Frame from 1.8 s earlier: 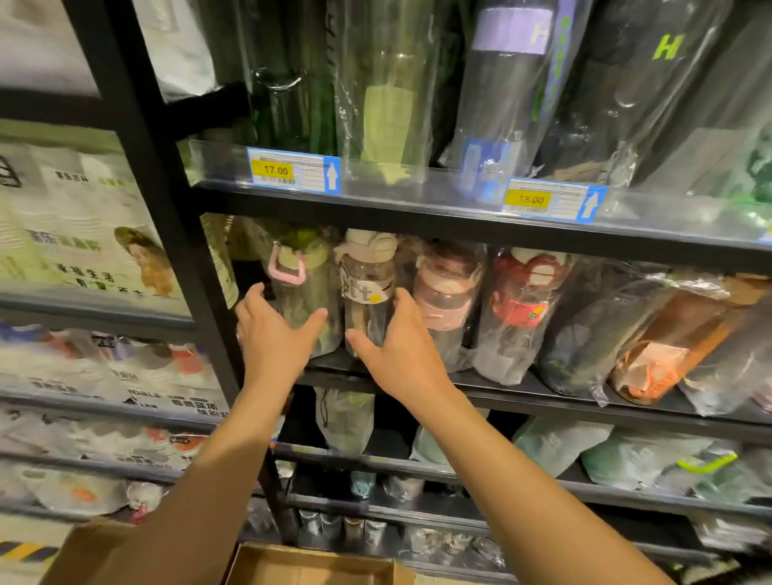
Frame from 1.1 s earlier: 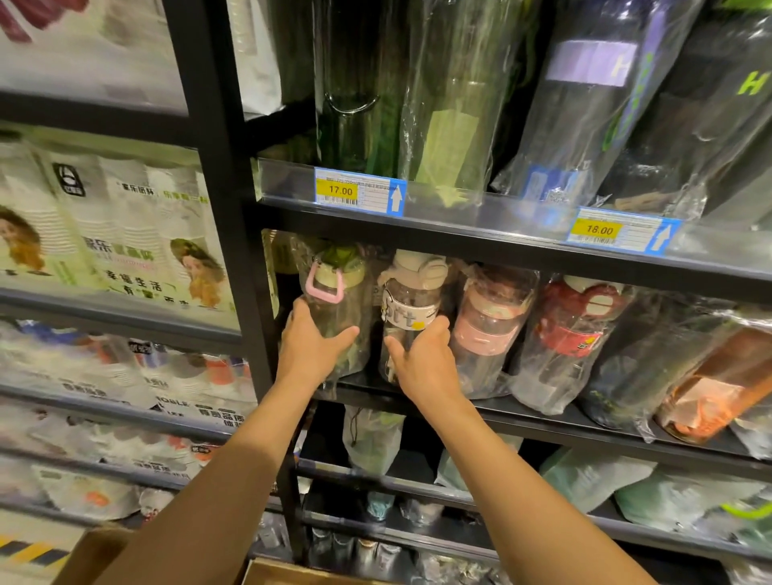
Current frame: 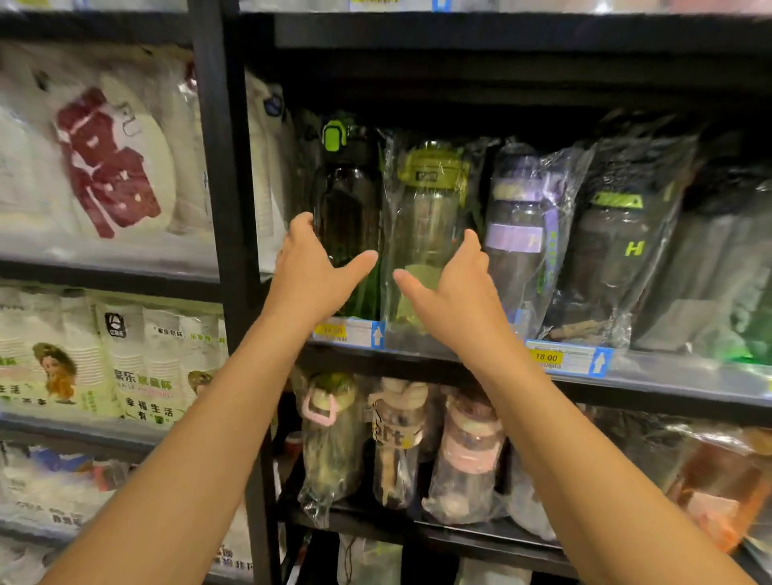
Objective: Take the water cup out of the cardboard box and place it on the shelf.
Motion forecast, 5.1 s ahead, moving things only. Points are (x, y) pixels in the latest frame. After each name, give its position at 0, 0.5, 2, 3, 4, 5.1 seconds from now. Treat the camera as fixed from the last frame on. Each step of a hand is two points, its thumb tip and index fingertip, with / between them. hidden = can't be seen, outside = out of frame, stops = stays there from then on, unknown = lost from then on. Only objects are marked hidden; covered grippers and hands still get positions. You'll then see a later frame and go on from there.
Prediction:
wrapped clear and green sport bottle: (750, 289) (750, 289) (750, 289) (750, 289) (765, 258) outside
wrapped gray bottle with orange markings: (694, 271) (694, 271) (694, 271) (694, 271) (675, 251) (685, 256)
purple bottle in plastic wrap: (519, 241) (519, 241) (504, 243) (498, 243) (479, 252) (479, 252)
left hand: (373, 250)/(308, 210) (376, 249)/(305, 209) (540, 298)/(475, 259) (542, 300)/(471, 243) (744, 294)/(643, 245) (730, 303)/(650, 246)
right hand: (396, 270)/(468, 229) (400, 279)/(463, 236) (570, 287)/(647, 251) (585, 293)/(631, 264) (768, 299)/outside outside

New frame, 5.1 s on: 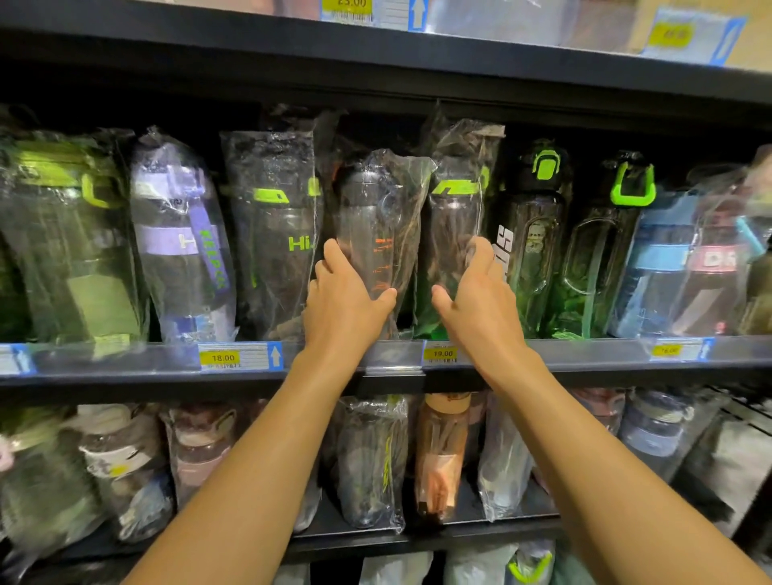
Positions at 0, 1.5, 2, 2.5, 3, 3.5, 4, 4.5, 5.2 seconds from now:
blue bottle in plastic wrap: (657, 265) (657, 265) (657, 265) (657, 265) (657, 265) (662, 259) (623, 258) (643, 261) (663, 261)
pink bottle with blue strap in plastic wrap: (714, 265) (714, 265) (714, 265) (714, 265) (714, 265) (712, 263) (686, 259) (724, 268) (745, 267)
dark sport bottle with green latch: (531, 247) (536, 240) (529, 242) (541, 243) (548, 249) stops
left hand: (394, 288)/(330, 240) (567, 295)/(509, 234) (550, 304)/(501, 246) (560, 313)/(511, 247) (609, 313)/(562, 259) (732, 291)/(665, 245) (674, 291)/(613, 253) (691, 301)/(653, 264) (701, 325)/(647, 283)
right hand: (438, 287)/(468, 245) (578, 294)/(648, 250) (573, 304)/(625, 255) (580, 309)/(638, 257) (634, 310)/(645, 288) (725, 295)/(768, 256) (689, 291)/(713, 257) (722, 301)/(748, 260) (749, 316)/(771, 280)

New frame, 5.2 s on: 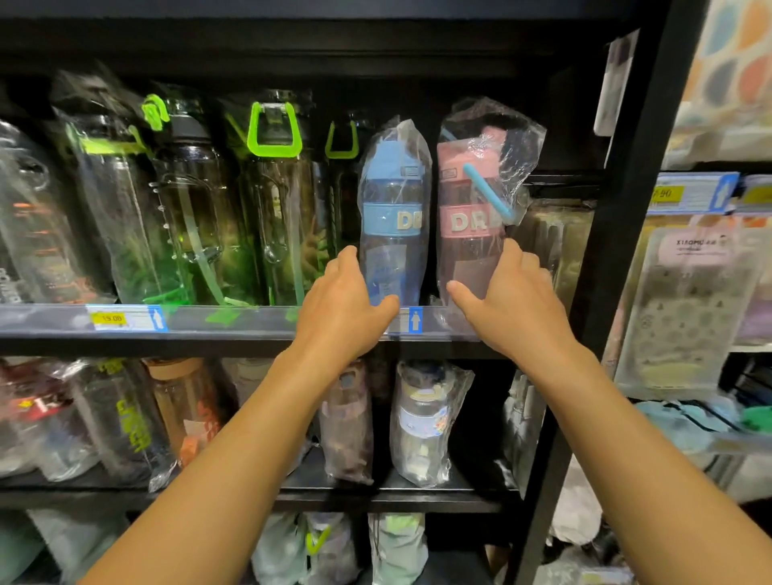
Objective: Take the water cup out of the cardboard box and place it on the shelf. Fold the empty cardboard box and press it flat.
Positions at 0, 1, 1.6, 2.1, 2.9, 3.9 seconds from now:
left hand: (393, 293)/(350, 247) outside outside outside outside unknown
right hand: (451, 283)/(507, 242) outside/(1, 471) outside outside outside outside

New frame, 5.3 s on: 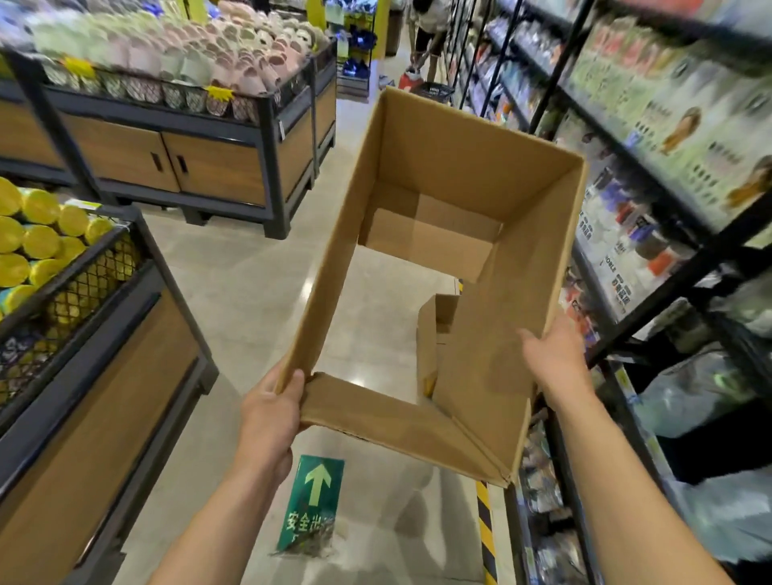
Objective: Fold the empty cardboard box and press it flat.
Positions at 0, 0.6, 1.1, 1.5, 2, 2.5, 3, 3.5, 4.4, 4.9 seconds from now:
brown cardboard box with orange print: (440, 283) (407, 375) (440, 368) (432, 364) (409, 355) (431, 296) (465, 400) (456, 537) (428, 540) (426, 549)
left hand: (295, 366)/(299, 353) (317, 356)/(337, 301) (384, 411)/(405, 372) (441, 419)/(424, 343) (396, 336)/(396, 311) (339, 276)/(346, 259) (382, 352)/(375, 357) (392, 500)/(389, 506) (391, 525)/(375, 509) (393, 491)/(383, 486)
right hand: (518, 331)/(545, 309) (520, 352)/(514, 332) (515, 312)/(520, 304) (511, 306)/(512, 301) (482, 286)/(490, 288) (558, 309)/(542, 317) (575, 401)/(585, 418) (522, 521)/(533, 532) (474, 539)/(482, 545) (473, 540)/(480, 545)

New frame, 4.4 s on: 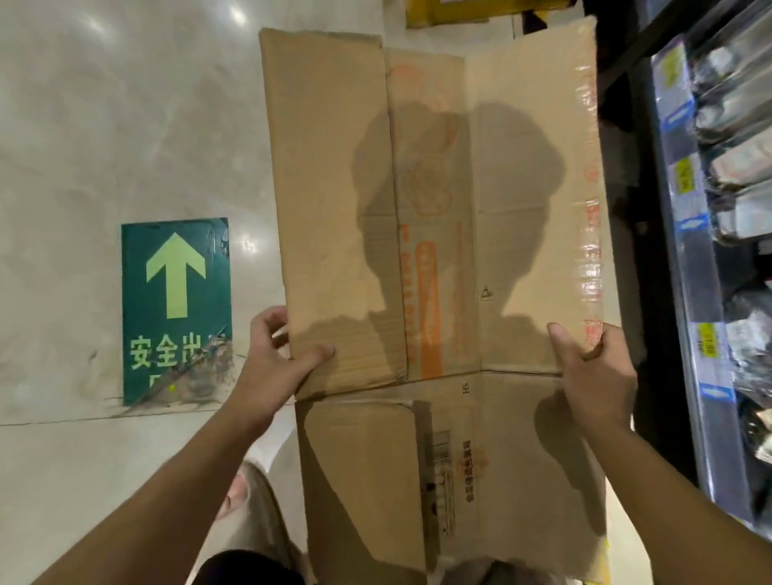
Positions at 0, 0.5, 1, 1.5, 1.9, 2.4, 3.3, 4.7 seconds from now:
brown cardboard box with orange print: (440, 338) (438, 352) (425, 367) (420, 358) stops
yellow and white cardboard box: (482, 10) (482, 10) (482, 10) (482, 10) (482, 10) (482, 10) (476, 31) outside
left hand: (335, 341)/(297, 310) (332, 262)/(312, 254) (329, 300)/(288, 278) unknown
right hand: (557, 327)/(576, 334) (554, 331)/(570, 335) (510, 346)/(548, 332) unknown

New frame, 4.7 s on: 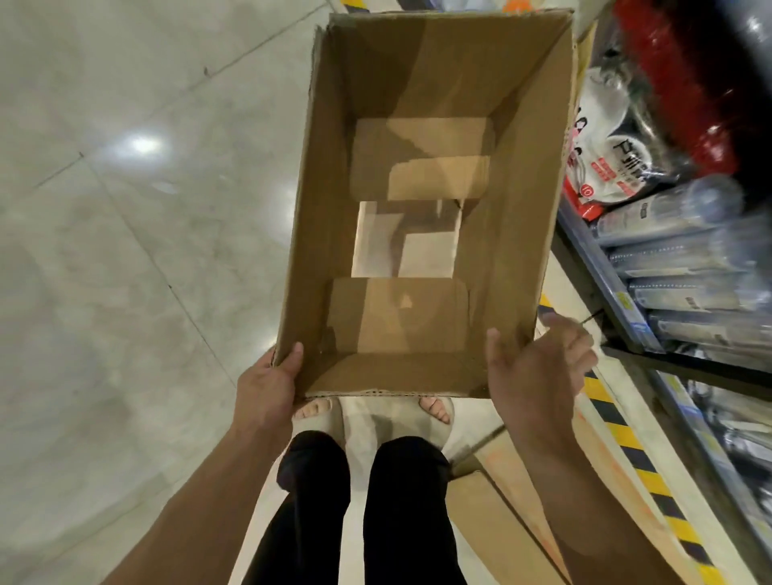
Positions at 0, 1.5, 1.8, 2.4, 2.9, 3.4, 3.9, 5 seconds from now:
yellow and white cardboard box: (422, 217) (375, 95) (364, 181) (341, 242) (330, 219) (321, 275) (399, 387) (571, 545)
left hand: (300, 344)/(304, 342) outside (23, 433)/(30, 392) (130, 374)/(123, 222) outside outside outside outside
right hand: (492, 332)/(536, 322) (337, 159)/outside (363, 254)/(359, 210) (99, 191)/(127, 199) (346, 314)/(416, 266) (551, 519)/(482, 413) outside outside

